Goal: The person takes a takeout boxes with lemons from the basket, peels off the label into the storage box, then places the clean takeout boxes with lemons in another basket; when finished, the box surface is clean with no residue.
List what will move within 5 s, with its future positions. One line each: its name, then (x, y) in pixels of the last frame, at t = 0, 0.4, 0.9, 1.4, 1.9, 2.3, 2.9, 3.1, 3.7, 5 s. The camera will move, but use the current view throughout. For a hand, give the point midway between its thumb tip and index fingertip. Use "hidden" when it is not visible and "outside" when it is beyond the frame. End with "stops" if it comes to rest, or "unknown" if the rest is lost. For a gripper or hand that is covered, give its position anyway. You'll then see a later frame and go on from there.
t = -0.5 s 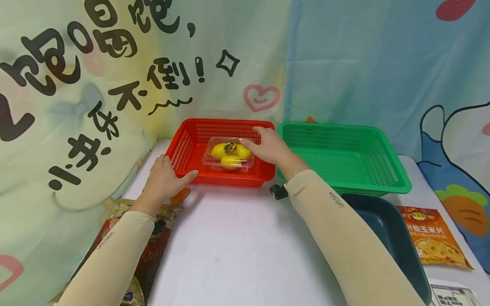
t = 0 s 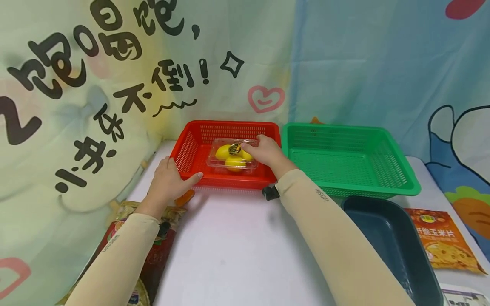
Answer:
clear plastic box of lemons: (233, 156) (233, 155) (232, 156) (233, 155) (233, 156) (233, 156) (233, 155) (232, 155) (231, 155) (231, 145)
round black and gold label sticker: (235, 149) (234, 149) (234, 149) (234, 149) (234, 149) (235, 149) (233, 149) (233, 150) (231, 150) (231, 140)
right hand: (256, 141) (255, 142) (254, 147) (252, 152) (252, 154) (252, 156) (259, 150) (259, 150) (258, 149) (257, 142)

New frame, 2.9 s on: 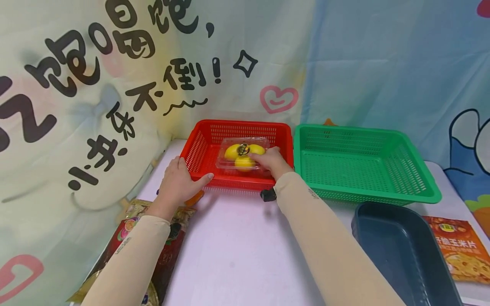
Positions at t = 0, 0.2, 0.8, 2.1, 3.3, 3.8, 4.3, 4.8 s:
clear plastic box of lemons: (243, 156) (242, 155) (241, 155) (242, 146) (259, 153) (269, 162) (283, 178) (289, 201)
round black and gold label sticker: (243, 150) (243, 150) (241, 150) (242, 141) (261, 147) (272, 156) (286, 172) (292, 194)
right hand: (270, 152) (269, 151) (269, 150) (269, 144) (293, 148) (306, 158) (319, 175) (327, 197)

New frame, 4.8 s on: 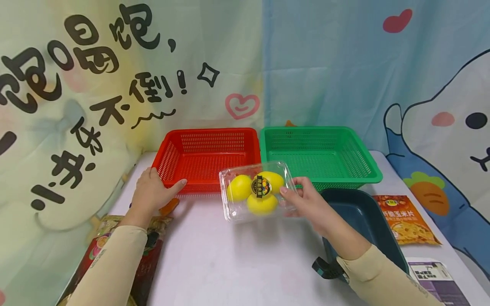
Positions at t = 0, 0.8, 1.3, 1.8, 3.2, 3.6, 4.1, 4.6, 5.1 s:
clear plastic box of lemons: (258, 192) (266, 219) (268, 230) (267, 235) (265, 239) stops
round black and gold label sticker: (260, 186) (269, 214) (269, 225) (268, 230) stops
left hand: (178, 174) (179, 175) (178, 174) (178, 175) (178, 174) (177, 173) (186, 169) (217, 194) (241, 225)
right hand: (290, 184) (298, 215) (298, 226) (297, 230) (297, 231) (298, 227) (295, 222) (290, 217) (286, 220)

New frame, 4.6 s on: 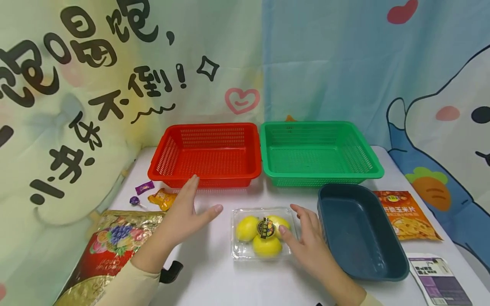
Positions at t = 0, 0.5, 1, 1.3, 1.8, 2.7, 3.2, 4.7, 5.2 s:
left hand: (216, 190) (240, 220) (247, 230) stops
right hand: (290, 213) (286, 216) (282, 216) (280, 216) (278, 216) (272, 218) (271, 219) (273, 221) (274, 223)

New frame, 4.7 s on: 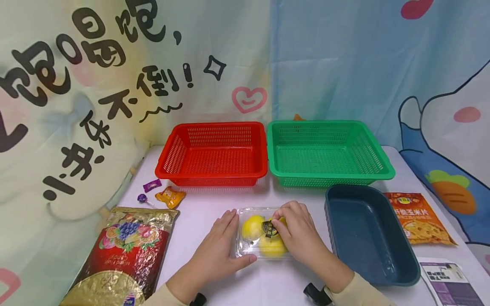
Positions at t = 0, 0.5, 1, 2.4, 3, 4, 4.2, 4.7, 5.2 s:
round black and gold label sticker: (270, 228) (271, 229) (271, 230) (279, 226) (295, 215) (333, 206) (339, 205) (345, 208) (344, 210)
right hand: (278, 221) (279, 223) (281, 225) (289, 216) (304, 208) (342, 197) (348, 197) (353, 201) (350, 203)

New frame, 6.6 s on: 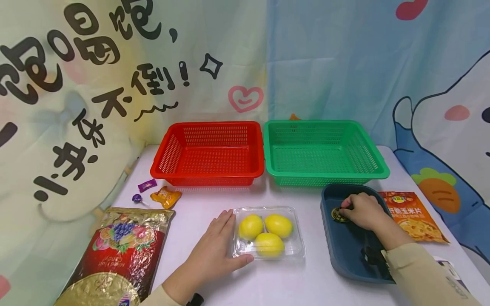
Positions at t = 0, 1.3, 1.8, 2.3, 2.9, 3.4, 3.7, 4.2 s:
right hand: (345, 209) (343, 213) (342, 213) (341, 204) (350, 183) (367, 168) (371, 166) (372, 166)

